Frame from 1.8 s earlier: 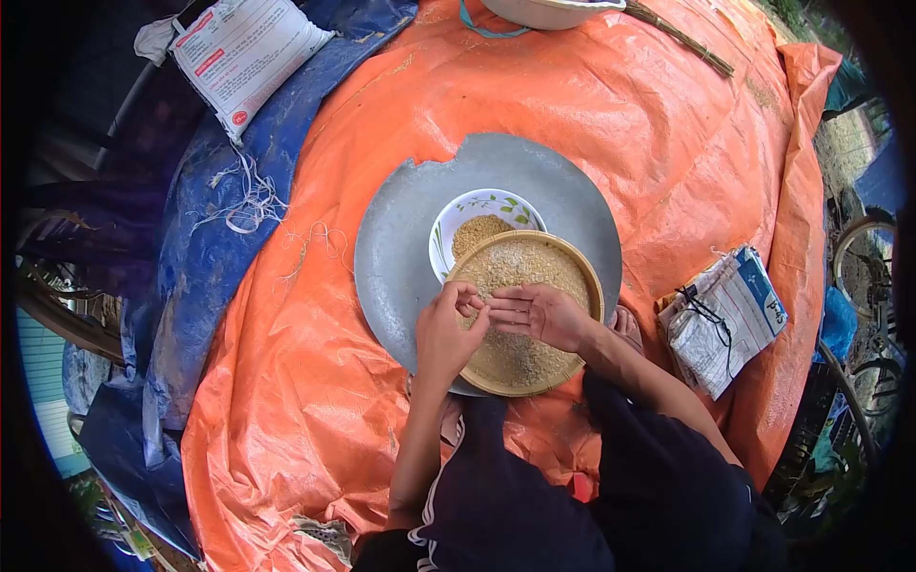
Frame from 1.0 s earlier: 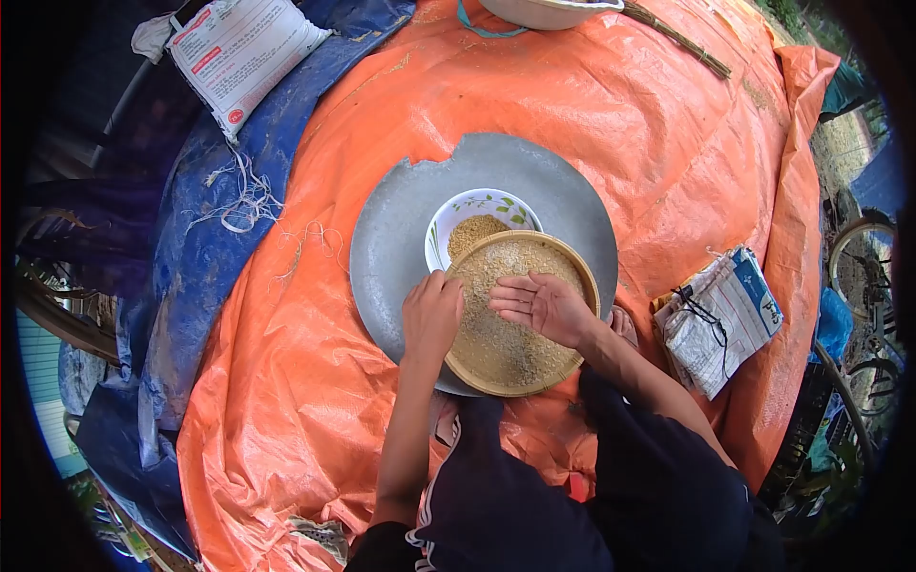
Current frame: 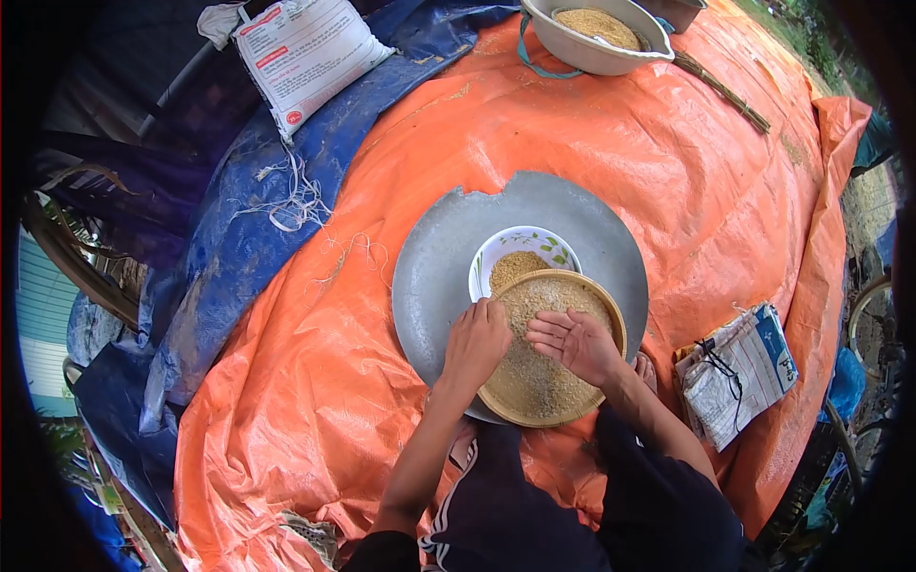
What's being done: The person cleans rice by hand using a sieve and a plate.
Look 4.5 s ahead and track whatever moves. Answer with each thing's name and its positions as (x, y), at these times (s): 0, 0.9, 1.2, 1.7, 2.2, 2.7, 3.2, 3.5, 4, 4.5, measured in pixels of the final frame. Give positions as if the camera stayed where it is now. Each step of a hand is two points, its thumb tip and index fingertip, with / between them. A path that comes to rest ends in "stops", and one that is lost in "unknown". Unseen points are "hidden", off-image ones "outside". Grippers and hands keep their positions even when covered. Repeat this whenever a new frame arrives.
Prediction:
left hand: (500, 322)/(496, 319) (537, 335)/(533, 323) (541, 335)/(536, 325) (490, 322)/(485, 315) (504, 319)/(498, 317) (504, 314)/(498, 316) (506, 320)/(498, 316) (505, 319)/(498, 317) (549, 339)/(543, 334) (503, 329)/(495, 321)
right hand: (570, 310)/(536, 317) (560, 314)/(534, 324) (561, 315)/(538, 325) (562, 315)/(531, 321) (564, 314)/(534, 321) (565, 313)/(535, 320) (566, 311)/(536, 319) (567, 312)/(537, 319) (567, 314)/(540, 322) (561, 319)/(529, 334)

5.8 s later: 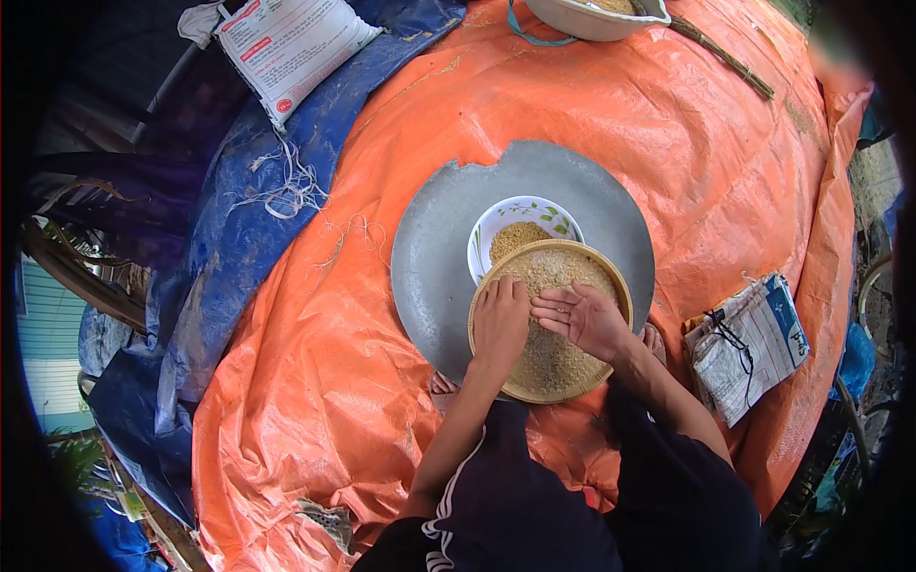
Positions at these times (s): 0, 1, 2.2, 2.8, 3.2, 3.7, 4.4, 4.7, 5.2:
small bunch of unhusked rice grains: (572, 312) (596, 328) (603, 322) (604, 322) (603, 322) (602, 322) (593, 327) (590, 329) (600, 321)
left hand: (519, 301)/(518, 293) (579, 320)/(573, 307) (546, 321)/(548, 311) (541, 324)/(539, 308) (540, 326)/(545, 310) (540, 324)/(545, 309) (545, 321)/(540, 303) (541, 322)/(543, 306) (541, 324)/(548, 310)
right hand: (576, 280)/(539, 294) (596, 301)/(569, 311) (606, 295)/(571, 306) (604, 299)/(573, 307) unknown

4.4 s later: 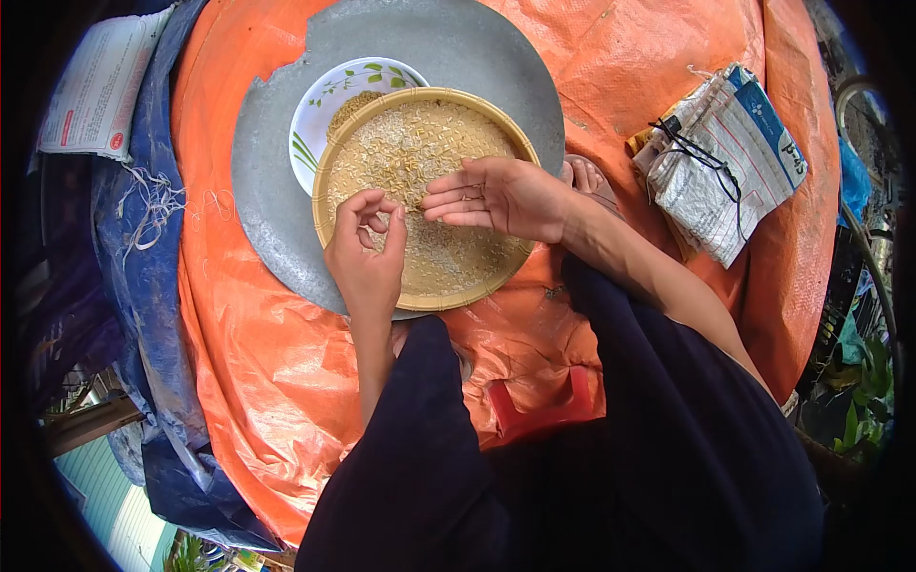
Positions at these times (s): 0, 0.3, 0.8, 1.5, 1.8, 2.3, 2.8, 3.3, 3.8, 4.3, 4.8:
left hand: (401, 213)/(381, 193) (402, 214)/(391, 193) (404, 216)/(401, 196) (412, 224)/(408, 204) (409, 222)/(410, 202) (420, 217)/(405, 199) (393, 216)/(386, 208) (410, 214)/(403, 200) (418, 208)/(410, 195) (406, 207)/(395, 193) (412, 206)/(408, 191)
right hand: (463, 161)/(431, 191) (460, 164)/(428, 195) (474, 147)/(436, 175) (471, 151)/(438, 179) (471, 151)/(437, 178) (459, 164)/(429, 200) (465, 149)/(424, 191) (473, 142)/(434, 176) (480, 136)/(438, 170) stops

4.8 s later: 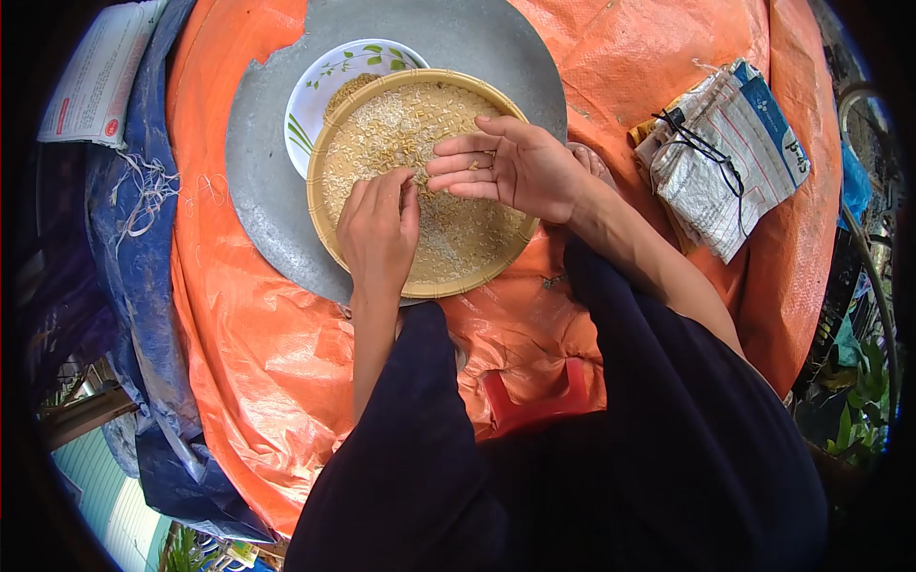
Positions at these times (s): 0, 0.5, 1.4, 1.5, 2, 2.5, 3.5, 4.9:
small bunch of unhusked rice grains: (478, 164) (479, 163) (476, 166) (476, 166) (476, 166) (476, 167) (474, 168) (468, 188)
left hand: (409, 190)/(406, 174) (409, 194)/(405, 171) (418, 193)/(413, 172) (419, 192)/(414, 171) (417, 194)/(409, 173) (401, 191)/(387, 174) (403, 190)/(384, 182) (413, 187)/(374, 166)
right hand: (481, 115)/(435, 154) (483, 114)/(438, 151) (479, 123)/(437, 153) (479, 123)/(437, 153) (480, 122)/(438, 152) (479, 126)/(440, 155) (474, 126)/(436, 156) (459, 150)/(428, 181)

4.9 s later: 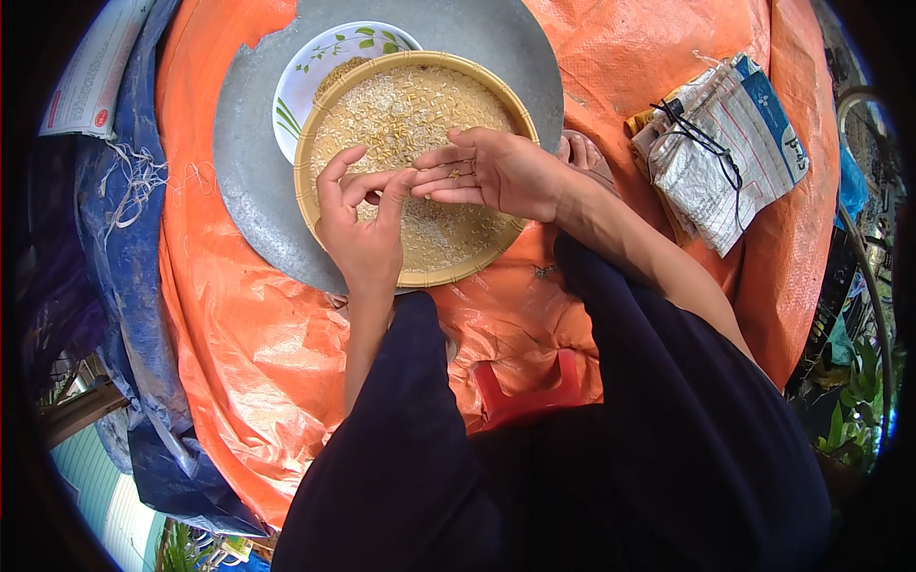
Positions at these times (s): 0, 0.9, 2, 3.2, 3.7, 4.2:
small bunch of unhusked rice grains: (461, 173) (503, 131) (526, 132) (524, 133) (501, 150) (507, 151)
left hand: (403, 172)/(364, 150) (403, 158)/(389, 132) (449, 136)/(448, 109) (438, 138)/(418, 124) (417, 139)/(392, 140) (433, 154)/(419, 135)
right hand: (452, 134)/(419, 166) (505, 87)/(481, 121) (534, 88)/(494, 115) (523, 98)/(483, 120) (506, 108)/(459, 137) (506, 106)/(463, 137)

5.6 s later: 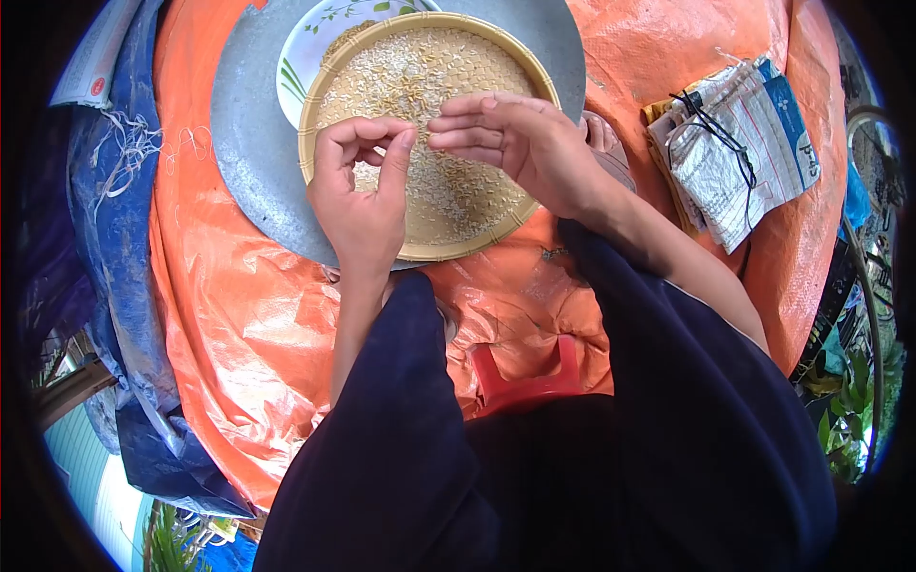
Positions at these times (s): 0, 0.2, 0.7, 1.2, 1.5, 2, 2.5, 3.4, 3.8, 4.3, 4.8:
small bunch of unhusked rice grains: hidden hidden (517, 150) hidden hidden hidden (507, 165) (507, 168) (515, 158) stops
left hand: (404, 133)/(380, 128) (439, 141)/(415, 131) (373, 144)/(362, 140) (408, 167)/(397, 149) (405, 164)/(394, 149) (404, 157)/(389, 143) (399, 170)/(394, 148) (393, 173)/(383, 150) (390, 181)/(384, 158) (400, 178)/(398, 156) (404, 179)/(397, 153)
right hand: (488, 96)/(444, 111) (487, 114)/(435, 143) (508, 112)/(451, 130) (533, 162)/(466, 130) (529, 161)/(462, 140) (485, 140)/(440, 163) (496, 134)/(446, 159) (491, 138)/(448, 162) (502, 124)/(454, 148) stops

